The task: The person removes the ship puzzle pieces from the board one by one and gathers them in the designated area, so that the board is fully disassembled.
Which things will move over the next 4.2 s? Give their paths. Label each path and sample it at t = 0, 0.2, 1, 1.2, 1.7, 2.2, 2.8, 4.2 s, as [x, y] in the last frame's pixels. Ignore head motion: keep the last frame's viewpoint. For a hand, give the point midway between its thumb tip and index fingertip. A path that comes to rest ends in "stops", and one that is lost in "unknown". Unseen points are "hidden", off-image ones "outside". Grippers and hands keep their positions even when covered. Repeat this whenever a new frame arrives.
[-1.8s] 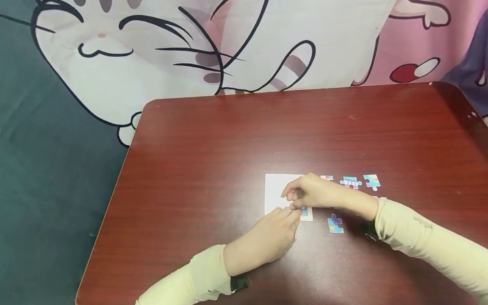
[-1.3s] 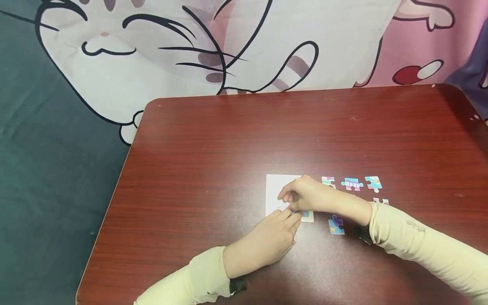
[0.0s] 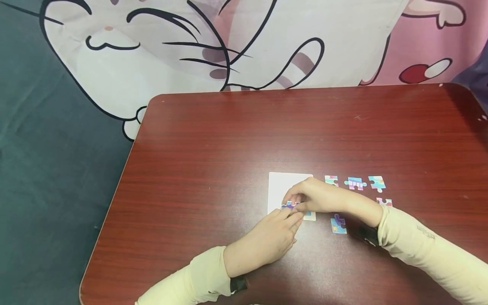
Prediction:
blue and purple puzzle edge piece: [290, 206] [289, 203] [308, 204] [315, 205] [337, 214] [356, 222] [365, 229] [368, 231]
right hand: [289, 210] [289, 206] [309, 202] [315, 205] [336, 215] [355, 223] [366, 231] [368, 231]

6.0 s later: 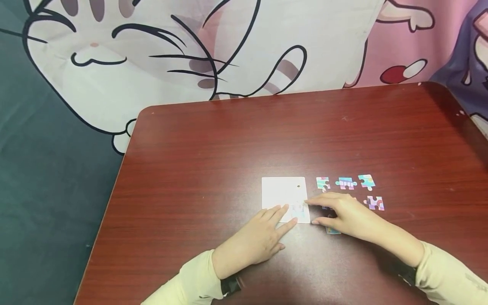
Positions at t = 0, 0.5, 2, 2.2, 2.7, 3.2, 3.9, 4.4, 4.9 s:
blue and purple puzzle corner piece: [301, 213] [299, 212] [297, 211] [298, 211] [299, 213] [319, 204] [352, 213] [375, 221] [388, 228]
right hand: [311, 213] [296, 209] [299, 211] [301, 210] [303, 212] [322, 203] [357, 210] [381, 218] [393, 226]

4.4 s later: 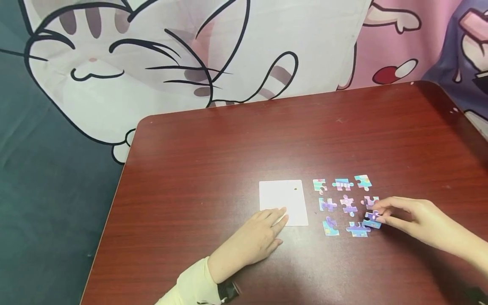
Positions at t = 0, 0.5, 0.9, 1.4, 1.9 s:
blue and purple puzzle corner piece: [372, 220] [385, 227] stops
right hand: [378, 217] [390, 225] [390, 224] [387, 220] [378, 220]

